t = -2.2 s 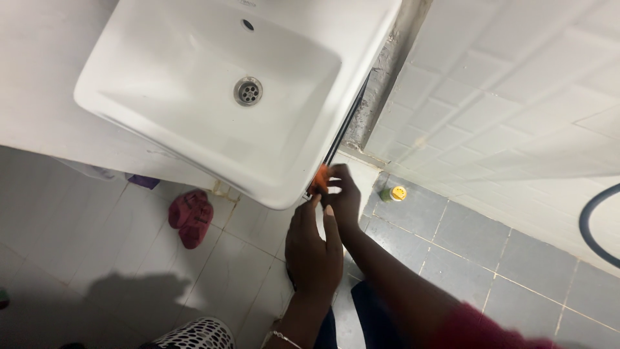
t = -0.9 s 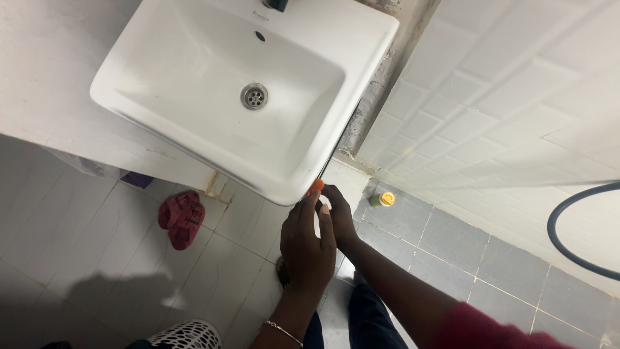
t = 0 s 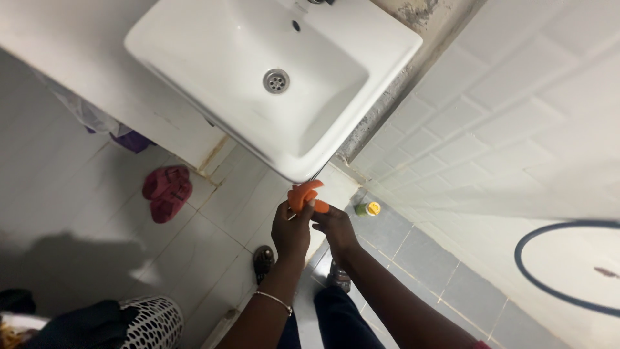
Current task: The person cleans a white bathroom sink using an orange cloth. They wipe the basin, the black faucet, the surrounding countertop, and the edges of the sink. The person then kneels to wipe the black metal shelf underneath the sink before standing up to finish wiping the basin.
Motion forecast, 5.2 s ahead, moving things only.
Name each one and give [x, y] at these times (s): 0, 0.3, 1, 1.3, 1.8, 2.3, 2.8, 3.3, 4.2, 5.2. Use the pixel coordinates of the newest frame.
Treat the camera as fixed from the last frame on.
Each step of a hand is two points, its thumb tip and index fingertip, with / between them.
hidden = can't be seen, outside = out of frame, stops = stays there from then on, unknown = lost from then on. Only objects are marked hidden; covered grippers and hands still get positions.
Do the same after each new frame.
orange cloth: [306, 196] [289, 194] [282, 186] [282, 188] [271, 181] [263, 171] [271, 166] [284, 179] [276, 183] [256, 158]
left hand: [311, 203]/[297, 202] [291, 192]/[291, 187] [275, 181]/[281, 178] [273, 182]/[279, 181] [259, 180]/[265, 176] [251, 166]/[262, 162] [250, 160]/[264, 160] [271, 167]/[278, 168] [269, 179]/[279, 186] [251, 152]/[262, 144]
right hand: [315, 212]/[308, 208] [316, 211]/[312, 205] [299, 189]/[302, 178] [303, 186]/[309, 179] [284, 181]/[289, 174] [272, 177]/[284, 174] [276, 178]/[287, 174] [288, 186]/[294, 186] [282, 193]/[287, 189] [256, 174]/[263, 178]

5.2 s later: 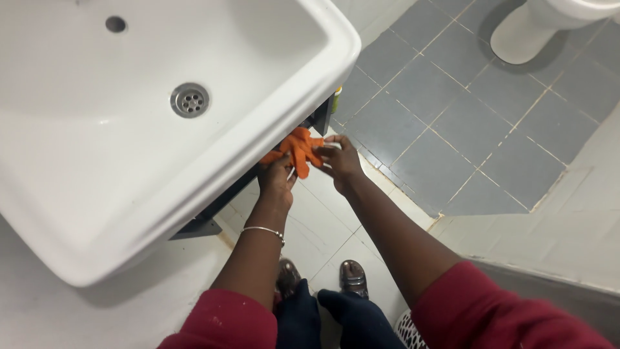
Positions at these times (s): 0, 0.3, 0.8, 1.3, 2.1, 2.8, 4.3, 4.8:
orange cloth: [298, 149] [291, 141] [292, 140] [292, 139] [273, 176] [241, 189] [297, 148] [295, 135]
left hand: [290, 153]/[277, 146] [270, 140]/[254, 145] [263, 181]/[269, 184] [263, 189]/[276, 185] [275, 219]/[264, 213] [266, 239]/[261, 238] [231, 271]/[229, 262] [223, 272]/[217, 262]
right hand: [322, 146]/[327, 140] [306, 143]/[310, 132] [272, 152]/[274, 140] [294, 142]/[292, 128] [273, 185]/[271, 171] [245, 206]/[233, 195] [300, 151]/[299, 140] [298, 140]/[294, 132]

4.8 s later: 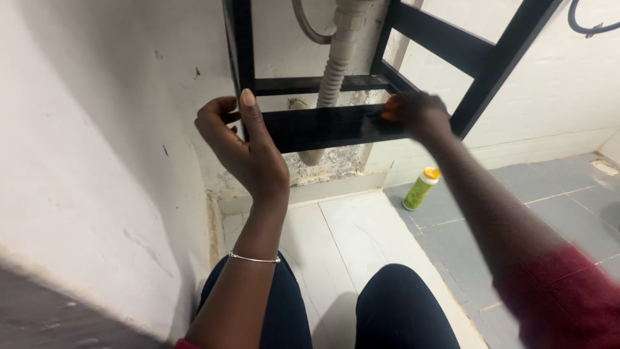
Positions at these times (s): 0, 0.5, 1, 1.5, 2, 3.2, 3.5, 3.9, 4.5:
orange cloth: [392, 109] [380, 75] [394, 73] [398, 78] [405, 77] [357, 77] [373, 64] [282, 67] hidden
left hand: [247, 96]/[239, 105] [256, 77]/[262, 80] [253, 77]/[261, 89] [249, 85]/[263, 100] [249, 82]/[262, 100] [213, 65]/[245, 83] [216, 41]/[274, 64] [198, 33]/[275, 65] [212, 49]/[240, 106]
right hand: [395, 113]/[393, 106] [376, 81]/[379, 71] [386, 64]/[390, 64] [400, 79]/[406, 76] [411, 82]/[409, 74] [353, 63]/[354, 56] [378, 56]/[375, 50] [286, 56]/[283, 59] [301, 74]/[309, 75]

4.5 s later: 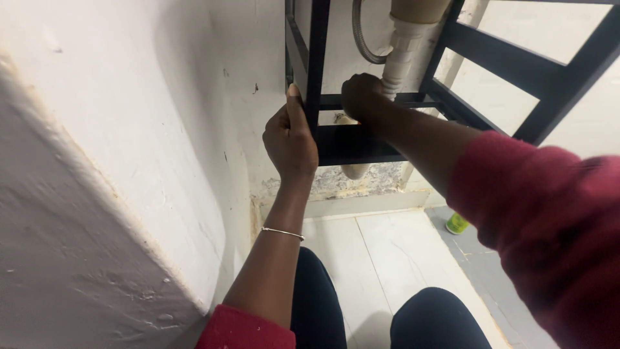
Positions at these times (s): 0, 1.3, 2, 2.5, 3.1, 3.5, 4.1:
orange cloth: hidden [296, 94] [323, 121] [317, 145] [314, 158] [285, 94] [283, 89]
left hand: [293, 89]/[308, 134] [287, 95]/[308, 133] [289, 102]/[311, 134] [285, 100]/[298, 127] [288, 97]/[293, 123] [286, 100]/[293, 122] [284, 101]/[293, 121]
right hand: [351, 103]/[358, 103] [303, 101]/[309, 100] [302, 98]/[307, 100] [308, 133]/[310, 133] [311, 141]/[308, 136] [287, 88]/[287, 91] [272, 84]/[277, 90]

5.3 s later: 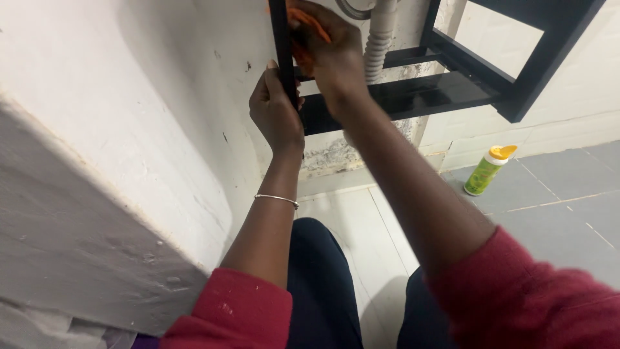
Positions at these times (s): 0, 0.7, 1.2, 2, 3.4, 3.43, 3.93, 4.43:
orange cloth: [304, 37] outside outside [299, 141] hidden hidden hidden hidden
left hand: [269, 62]/[295, 84] [274, 46]/[293, 76] [276, 56]/[293, 78] [236, 64]/[294, 82] [273, 53]/[288, 102] [274, 53]/[291, 100] [278, 55]/[296, 99] [277, 49]/[293, 96]
right hand: [305, 27]/[295, 8] outside outside [291, 158]/[291, 135] unknown

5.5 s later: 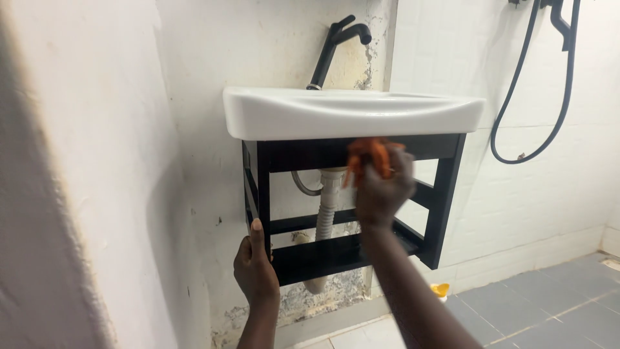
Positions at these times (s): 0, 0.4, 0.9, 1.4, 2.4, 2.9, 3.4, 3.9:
orange cloth: [369, 159] [284, 166] [441, 155] [390, 128] [377, 104] [354, 49] [357, 60] [359, 60]
left hand: [254, 220]/[263, 259] [244, 221]/[265, 254] [237, 219]/[263, 247] [349, 159]/[345, 132] [358, 68]/[347, 77] [329, 36]/[306, 68] [349, 45]/[353, 66] [349, 46]/[354, 63]
right hand: [368, 155]/[374, 148] [285, 163]/[287, 151] [440, 150]/[443, 141] [388, 124]/[396, 117] [381, 99]/[376, 103] [354, 23]/[343, 52] outside/[372, 17] outside/[343, 0]

